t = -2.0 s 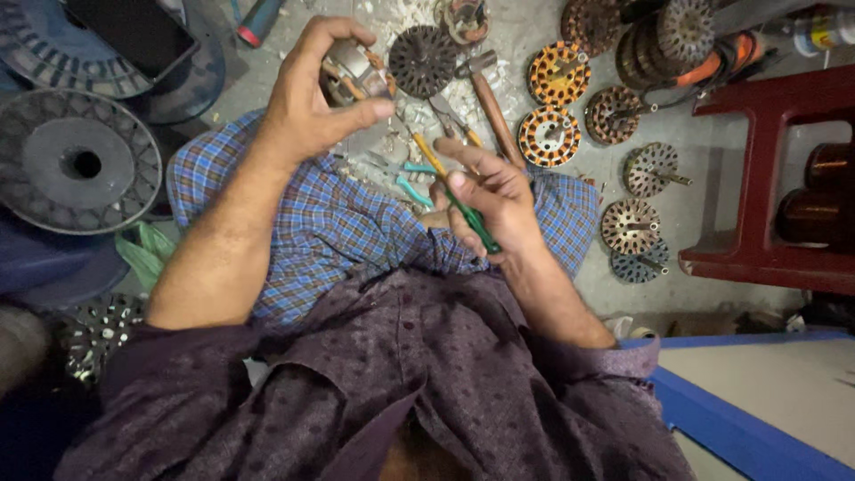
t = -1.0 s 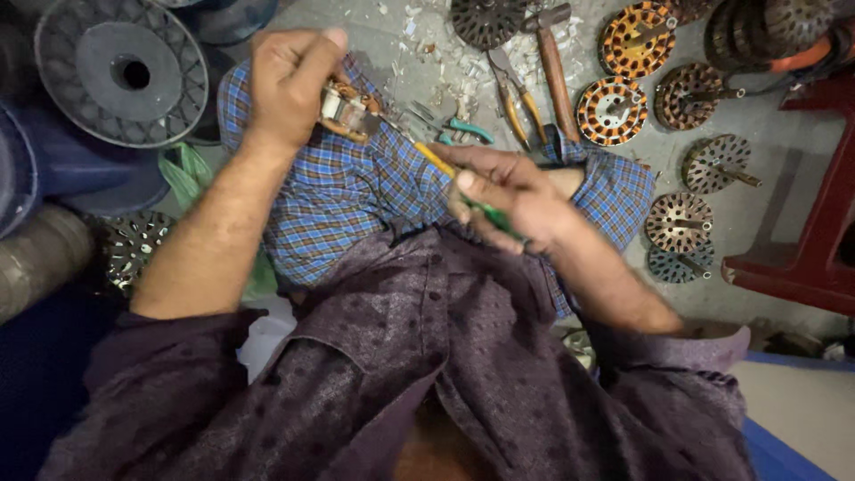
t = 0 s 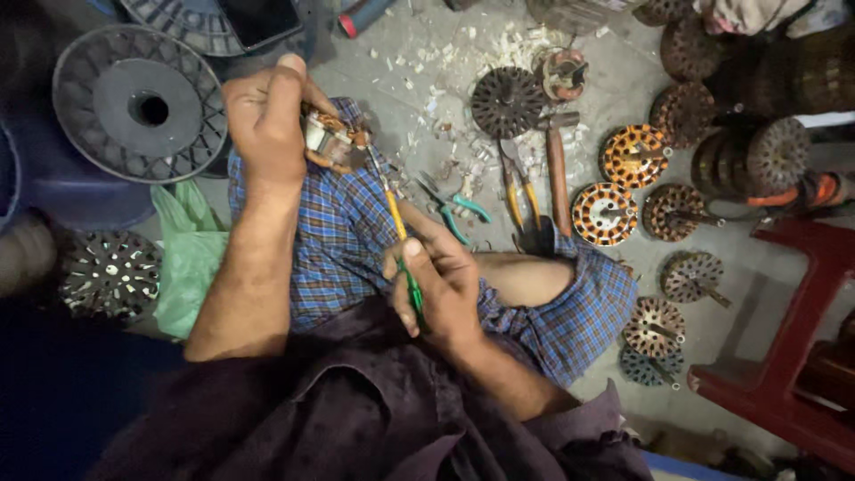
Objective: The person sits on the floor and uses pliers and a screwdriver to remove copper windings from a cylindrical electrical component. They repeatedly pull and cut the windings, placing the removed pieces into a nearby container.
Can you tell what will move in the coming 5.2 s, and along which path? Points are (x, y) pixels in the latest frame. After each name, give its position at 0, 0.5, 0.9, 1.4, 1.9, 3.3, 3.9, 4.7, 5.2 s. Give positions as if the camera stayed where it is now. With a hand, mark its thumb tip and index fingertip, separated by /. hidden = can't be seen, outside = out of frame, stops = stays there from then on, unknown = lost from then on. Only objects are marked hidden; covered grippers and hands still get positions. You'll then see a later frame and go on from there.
cylindrical motor stator with copper windings: (334, 142) (329, 120) (361, 140) (434, 155) (459, 175) (483, 147) (493, 164) (496, 167) (494, 183)
green and yellow screwdriver: (399, 235) (382, 194) (456, 201) (555, 242) (567, 265) (592, 227) stops
teal-handled needle-nose pliers: (450, 207) (450, 207) (450, 207) (450, 207) (450, 207) (518, 236) (510, 241) (507, 244) (523, 264)
left hand: (291, 58)/(327, 102) (274, 42)/(316, 84) (329, 58)/(351, 107) (418, 99)/(433, 123) (468, 134)/(448, 143) (483, 115)/(506, 100) (502, 152)/(521, 126) (509, 151)/(524, 132) (513, 175)/(529, 157)
right hand: (413, 243)/(405, 204) (400, 236)/(395, 195) (459, 245)/(457, 192) (539, 265)/(541, 227) (549, 279)/(548, 248) (517, 254)/(488, 255) (529, 252)/(481, 264) (512, 257)/(477, 272) (533, 273)/(513, 295)

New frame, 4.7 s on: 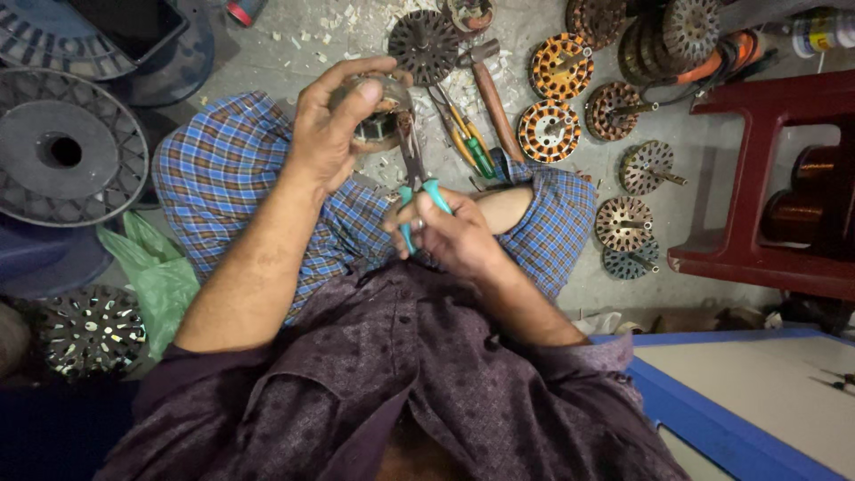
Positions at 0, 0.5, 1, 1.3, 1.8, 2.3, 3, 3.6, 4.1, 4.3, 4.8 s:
cylindrical motor stator with copper windings: (373, 111) (378, 127) (377, 134) (383, 137) (391, 147) (393, 147) (400, 153) (404, 139) (370, 114) (370, 116) (367, 128)
teal-handled needle-nose pliers: (418, 184) (441, 200) (456, 215) (469, 203) (456, 207) (452, 210) (459, 211) (459, 204) (441, 183) (437, 178) (400, 164)
left hand: (373, 89)/(389, 66) (389, 112)/(405, 90) (394, 110)/(397, 100) (391, 109)/(400, 103) (411, 132)/(415, 121) (416, 135)/(415, 126) (427, 148)/(425, 131) (433, 153)/(428, 118) (339, 68)/(362, 83) (343, 79)/(362, 80) (340, 81)/(358, 100)
right hand: (428, 195)/(402, 222) (457, 205)/(447, 232) (440, 231)/(449, 228) (463, 225)/(453, 223) (463, 221)/(452, 232) (447, 228)/(459, 241) (461, 220)/(456, 234) (447, 216)/(462, 207) (432, 200)/(442, 189) (429, 196)/(444, 192) (463, 145)/(471, 128)

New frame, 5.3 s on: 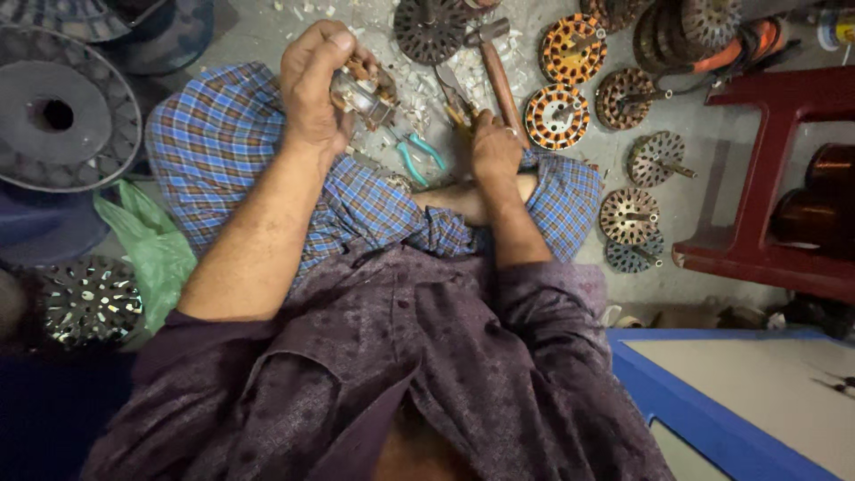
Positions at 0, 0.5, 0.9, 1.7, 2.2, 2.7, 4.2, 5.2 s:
cylindrical motor stator with copper windings: (362, 94) (345, 81) (299, 122) (240, 148) (209, 141) (189, 122) (243, 146) (419, 103)
green and yellow screwdriver: (470, 120) (447, 163) (404, 179) (309, 191) (249, 171) (197, 114) (311, 158) (519, 173)
left hand: (341, 42)/(350, 52) (343, 50)/(332, 57) (345, 119)/(303, 95) (278, 150)/(234, 135) (248, 135)/(196, 124) (241, 129)/(184, 95) (226, 89)/(235, 113) (447, 104)/(410, 61)
right hand: (480, 127)/(484, 122) (468, 203)/(464, 174) (433, 202)/(419, 175) (363, 208)/(348, 187) (335, 219)/(328, 200) (331, 202)/(319, 183) (391, 186)/(385, 159) (513, 190)/(507, 174)

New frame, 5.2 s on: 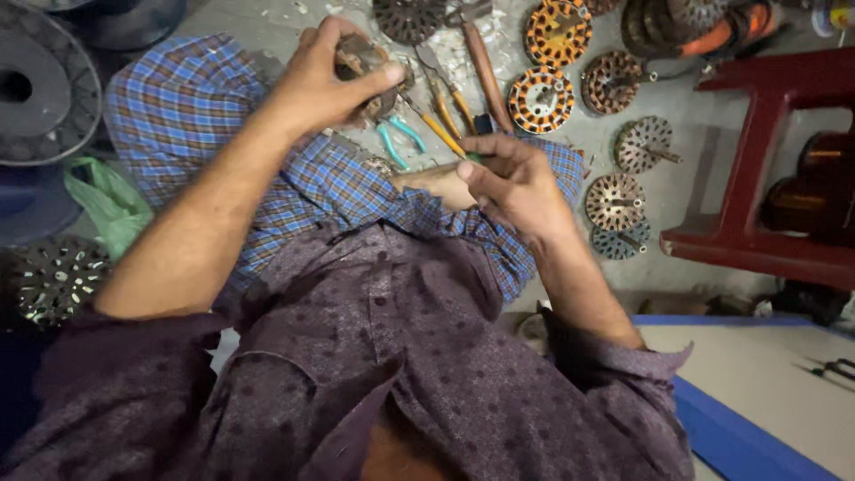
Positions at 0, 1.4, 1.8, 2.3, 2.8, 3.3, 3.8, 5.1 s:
cylindrical motor stator with copper windings: (369, 77) (411, 65) (411, 62) (398, 61) (398, 58) (396, 52) (390, 45) (393, 42)
green and yellow screwdriver: (448, 139) (448, 76) (459, 72) (452, 79) (448, 67) (441, 88) (437, 93) hidden
left hand: (397, 78)/(359, 33) (408, 100)/(407, 46) (418, 96)/(412, 37) (406, 86)/(404, 30) (412, 22)/(408, 25) (414, 25)/(415, 30) (410, 28)/(412, 33) outside/(399, 3)
right hand: (464, 168)/(460, 153) (460, 79)/(465, 71) (482, 92)/(479, 83) (458, 94)/(462, 83) (449, 87)/(463, 79) (448, 106)/(453, 90) (447, 112)/(455, 99) (418, 73)/(414, 50)

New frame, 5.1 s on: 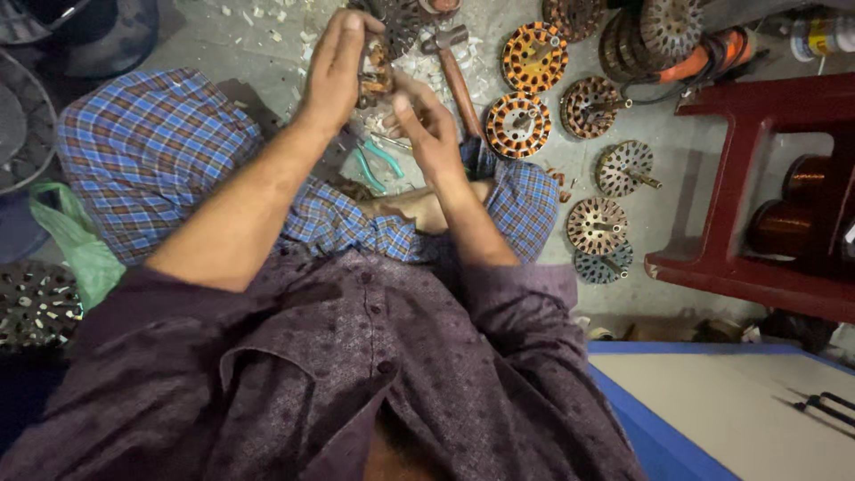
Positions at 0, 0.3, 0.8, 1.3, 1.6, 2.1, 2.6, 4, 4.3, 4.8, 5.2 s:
cylindrical motor stator with copper windings: (370, 72) (348, 93) (338, 94) (338, 81) (347, 82) (354, 94) (366, 81) (374, 99) (368, 101) stops
left hand: (356, 25)/(375, 35) (336, 45)/(358, 25) (347, 57)/(350, 61) (355, 52)/(355, 52) (363, 61)/(362, 64) (373, 69)/(369, 67) (385, 57)/(380, 55) (397, 83)/(386, 78) (392, 84)/(383, 80) (393, 88)/(381, 81) (388, 83)/(376, 79)
right hand: (394, 101)/(392, 79) (366, 113)/(362, 99) (342, 107)/(349, 106) (353, 103)/(361, 109) (365, 116)/(377, 120) (371, 114)/(369, 122) (379, 104)/(380, 117) (390, 135)/(393, 139) (388, 142)/(398, 144) (390, 131)/(389, 135) (389, 136)/(402, 144)

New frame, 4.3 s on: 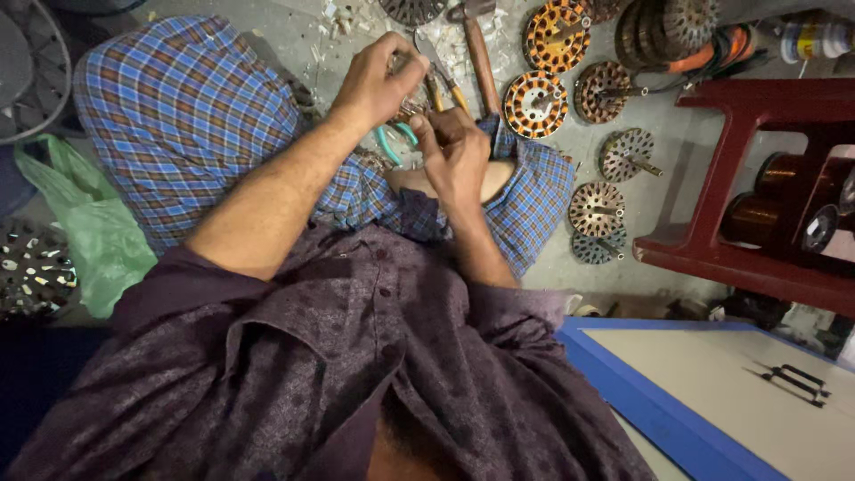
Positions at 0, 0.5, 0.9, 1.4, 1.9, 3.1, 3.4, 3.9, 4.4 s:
cylindrical motor stator with copper windings: (395, 80) (393, 83) (393, 82) (396, 83) hidden hidden hidden hidden (363, 95)
bundle of copper windings: hidden hidden hidden (417, 111) (471, 115) (440, 106) (447, 115) (457, 125) (450, 119)
right hand: (416, 125)/(424, 127) (417, 113)/(414, 117) (413, 118)/(425, 127) (418, 118)/(433, 135) (461, 121)/(460, 132) (460, 118)/(477, 102) (494, 127)/(508, 104) (466, 133)/(474, 111) (466, 121)/(462, 113)

